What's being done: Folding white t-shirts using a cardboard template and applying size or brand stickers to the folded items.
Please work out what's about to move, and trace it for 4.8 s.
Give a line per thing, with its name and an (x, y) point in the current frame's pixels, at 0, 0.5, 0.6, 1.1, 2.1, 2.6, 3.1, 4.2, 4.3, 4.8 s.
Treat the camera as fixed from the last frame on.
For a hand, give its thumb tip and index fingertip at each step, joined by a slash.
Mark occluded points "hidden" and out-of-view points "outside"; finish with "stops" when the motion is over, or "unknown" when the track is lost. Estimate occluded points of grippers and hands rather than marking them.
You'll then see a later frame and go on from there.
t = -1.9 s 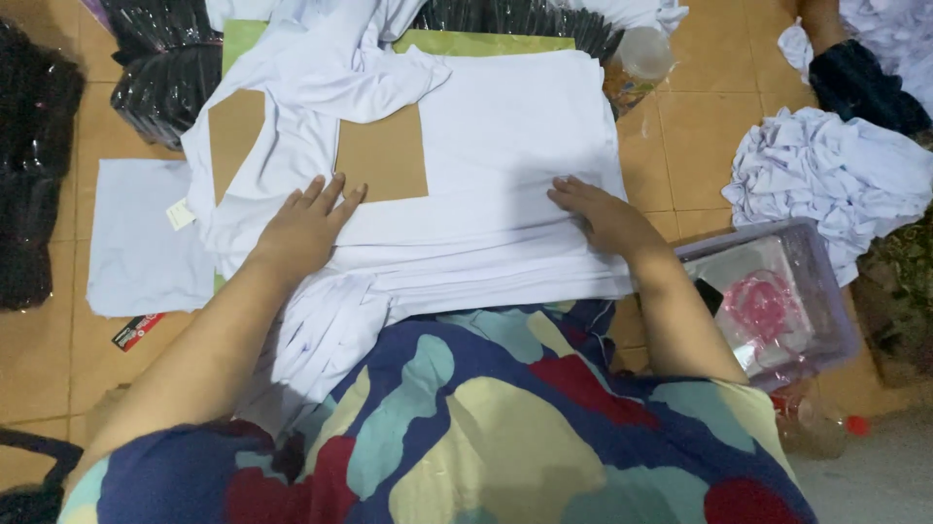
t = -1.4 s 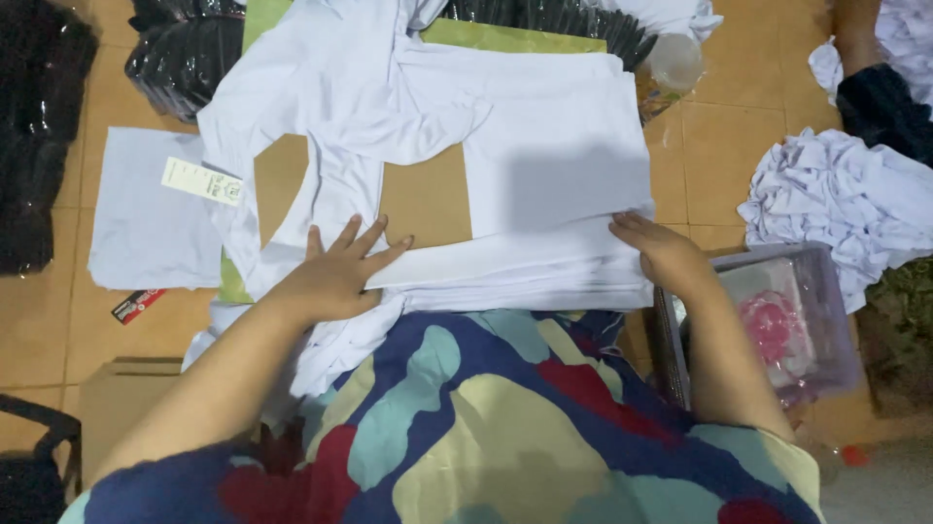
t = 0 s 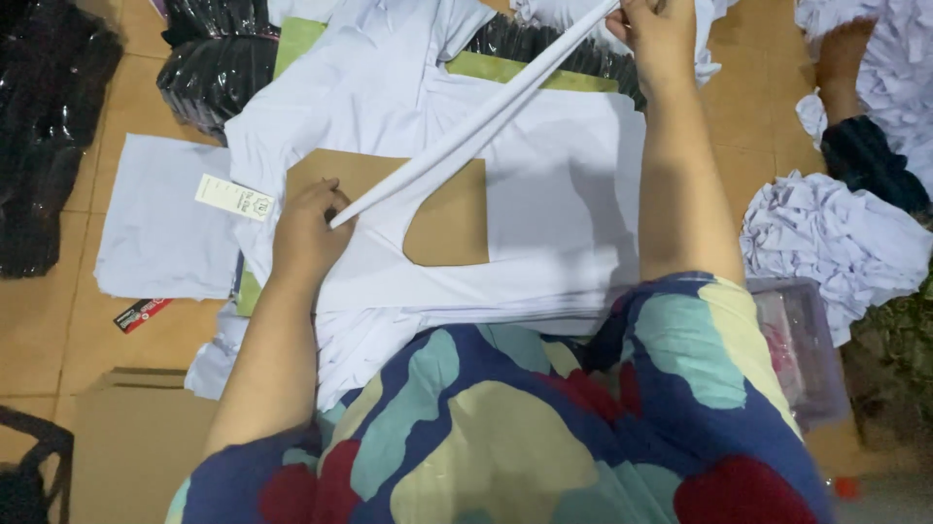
white t-shirt: (437, 175) (482, 206) (482, 202) (486, 202) (476, 205) (479, 201) (482, 199) (462, 195) (453, 198) (415, 210)
left hand: (348, 225)/(344, 222) (343, 239)/(344, 229) (344, 245)/(343, 232) (339, 246)/(342, 238) (331, 245)/(347, 241) (330, 245)/(350, 239) (331, 245)/(347, 240) (344, 247)/(347, 238) (340, 247)/(344, 238) (350, 169)/(352, 160)
right hand: outside (627, 226)/(620, 216) (619, 237)/(609, 218) (645, 225)/(619, 224) (621, 209)/(622, 218) (613, 200)/(619, 197) (620, 211)/(625, 210) (537, 193)/(549, 153) (477, 189)/(471, 159) (433, 168)/(437, 149)

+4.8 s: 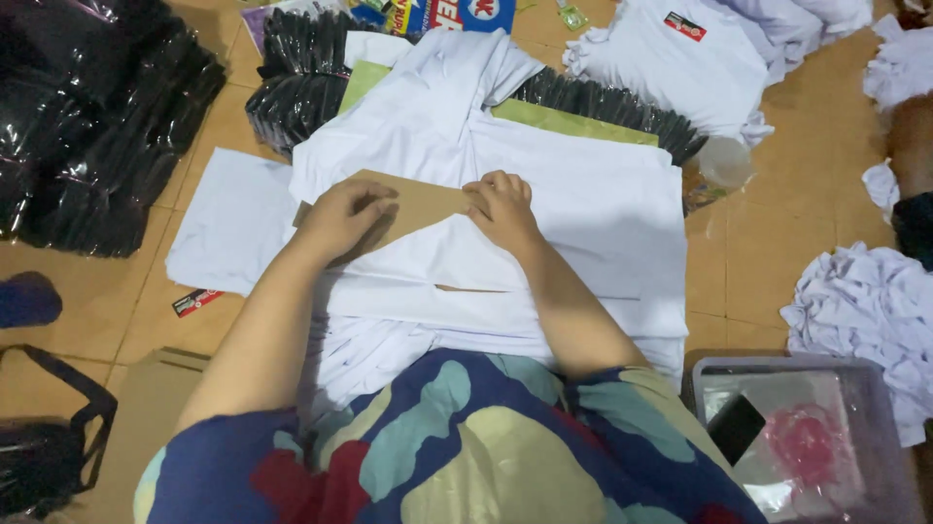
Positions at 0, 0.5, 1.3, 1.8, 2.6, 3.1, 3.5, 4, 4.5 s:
white t-shirt: (445, 247) (451, 248) (451, 245) (446, 214) (486, 227) (480, 226) (470, 226) (441, 229) (441, 234)
left hand: (387, 206)/(391, 197) (399, 120)/(385, 123) (389, 89)/(383, 91) (377, 245)/(383, 239) (370, 243)/(376, 232) (364, 241)/(365, 224) (378, 239)/(373, 226) (381, 241)/(375, 231) (380, 253)/(378, 237)
right hand: (465, 210)/(471, 192) (453, 224)/(463, 191) (456, 217)/(461, 191) (458, 229)/(464, 177) (681, 213)/(681, 209) (705, 212)/(719, 190) (624, 215)/(657, 194) (434, 138)/(451, 137) (619, 123)/(632, 113)

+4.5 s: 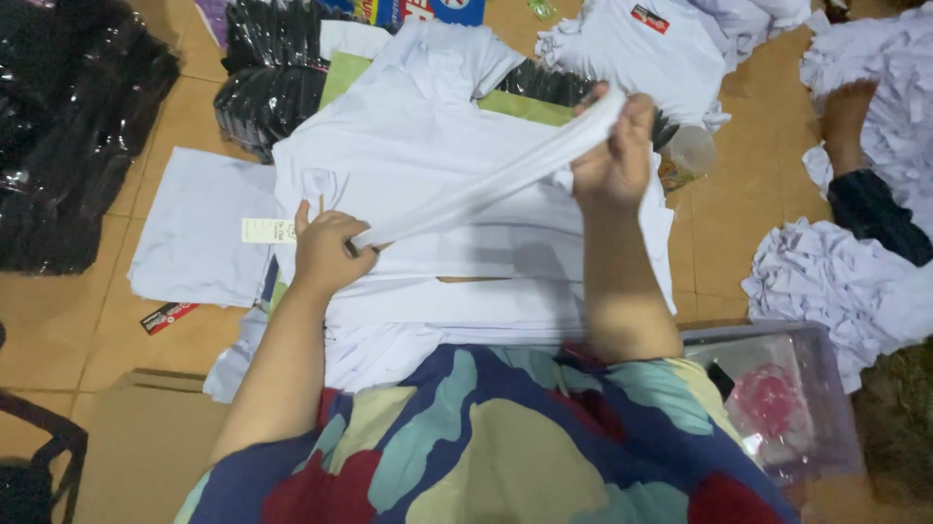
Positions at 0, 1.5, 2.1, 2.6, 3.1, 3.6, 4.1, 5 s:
white t-shirt: (437, 233) (481, 254) (486, 256) (483, 255) (481, 250) (488, 251) (486, 249) (437, 242)
left hand: (370, 252)/(367, 235) (375, 249)/(366, 248) (377, 241)/(378, 238) (383, 239)/(383, 230) (378, 240)/(379, 230) (378, 243)/(382, 225) (368, 301)/(363, 199) (362, 266)/(334, 196)
right hand: (617, 124)/(630, 114) (653, 269)/(658, 271) (692, 248)/(701, 255) (651, 250)/(660, 245) (527, 251)/(537, 212) (668, 223)/(665, 207) (653, 256)/(660, 233) (531, 180)/(534, 151)

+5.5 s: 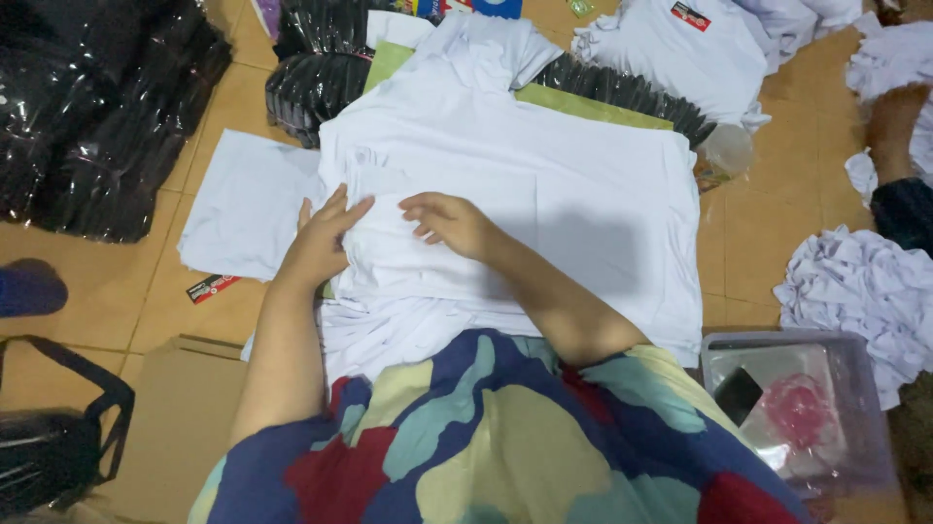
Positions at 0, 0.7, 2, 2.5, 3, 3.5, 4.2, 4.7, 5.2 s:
white t-shirt: (437, 240) (438, 227) (428, 239) (432, 223) (459, 217) (524, 242) (527, 242) (523, 250) (518, 241)
red and black brand tag: hidden hidden hidden hidden hidden hidden hidden (414, 225) (444, 236)
left hand: (375, 253)/(372, 200) (439, 221)/(419, 188) (371, 245)/(355, 207) (484, 304)/(510, 273) (446, 229)/(478, 229) (427, 192)/(446, 197) (424, 206)/(441, 203) (424, 236)/(408, 210) (433, 226)/(422, 210)
right hand: (418, 213)/(404, 204) (449, 233)/(448, 191) (509, 242)/(510, 225) (508, 245)/(514, 222) (539, 246)/(541, 223) (597, 264)/(606, 242) (445, 224)/(450, 186) (442, 234)/(445, 194) (453, 240)/(439, 188)

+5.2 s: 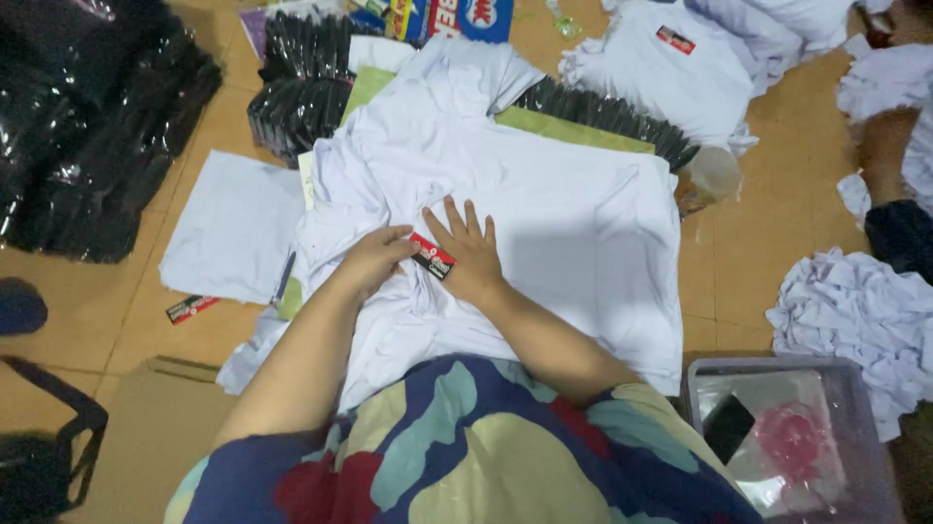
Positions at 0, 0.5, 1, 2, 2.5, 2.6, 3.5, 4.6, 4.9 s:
white t-shirt: (503, 262) (509, 246) (516, 247) (495, 253) (218, 157) (173, 166) (216, 227) (222, 212) (222, 212)
brown cardboard template: hidden hidden hidden hidden (92, 214) (59, 239) hidden hidden hidden
red and black brand tag: (430, 256) (436, 244) (443, 233) (431, 238) hidden hidden hidden hidden (223, 265)
left hand: (419, 246)/(409, 231) (433, 250)/(422, 245) (435, 243)/(420, 247) (421, 243)/(417, 227) (150, 230)/(140, 217) (117, 243)/(107, 228) (159, 265)/(183, 270) (205, 231)/(185, 202) (335, 236)/(303, 208)
right hand: (438, 261)/(424, 210) (432, 247)/(433, 198) (471, 223)/(450, 207) (574, 199)/(561, 195) (567, 225)/(552, 225) (565, 223)/(550, 222) (549, 227)/(532, 224) (506, 249)/(502, 237) (631, 282)/(638, 273)

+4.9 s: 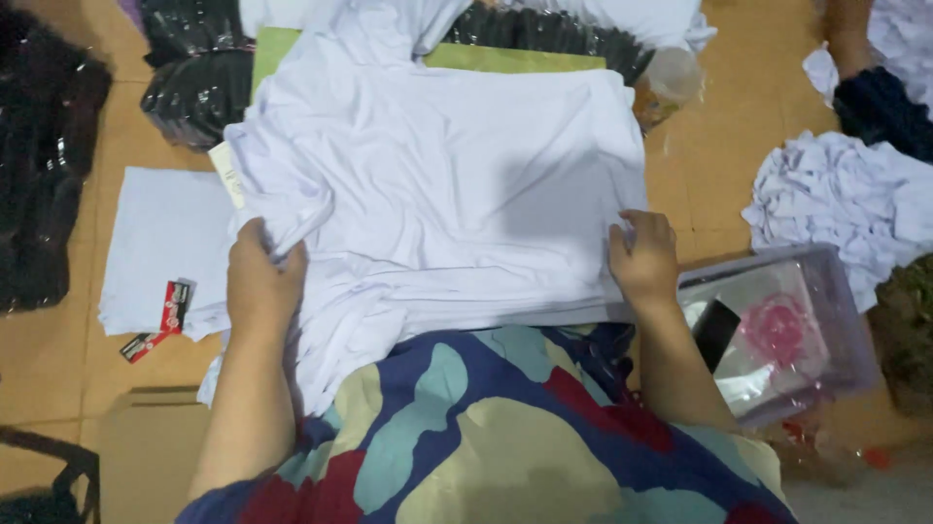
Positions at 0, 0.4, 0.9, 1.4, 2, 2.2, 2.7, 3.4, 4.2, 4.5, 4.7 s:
left hand: (300, 249)/(258, 226) (242, 234)/(253, 228) (275, 272)/(244, 236) (306, 292)/(277, 265) (235, 280)/(250, 276) (247, 285)/(265, 280) (297, 323)/(301, 295) (470, 252)/(470, 202) (291, 133)/(263, 91) (295, 85)/(246, 71) (280, 81)/(253, 81)
right hand: (614, 232)/(620, 221) (659, 265)/(664, 268) (643, 226)/(645, 206) (640, 266)/(642, 266) (628, 290)/(639, 296) (667, 256)/(653, 252) (669, 272)/(676, 266) (539, 162)/(535, 130) (573, 93)/(586, 94) (619, 73)/(635, 81) (620, 61)/(641, 68)

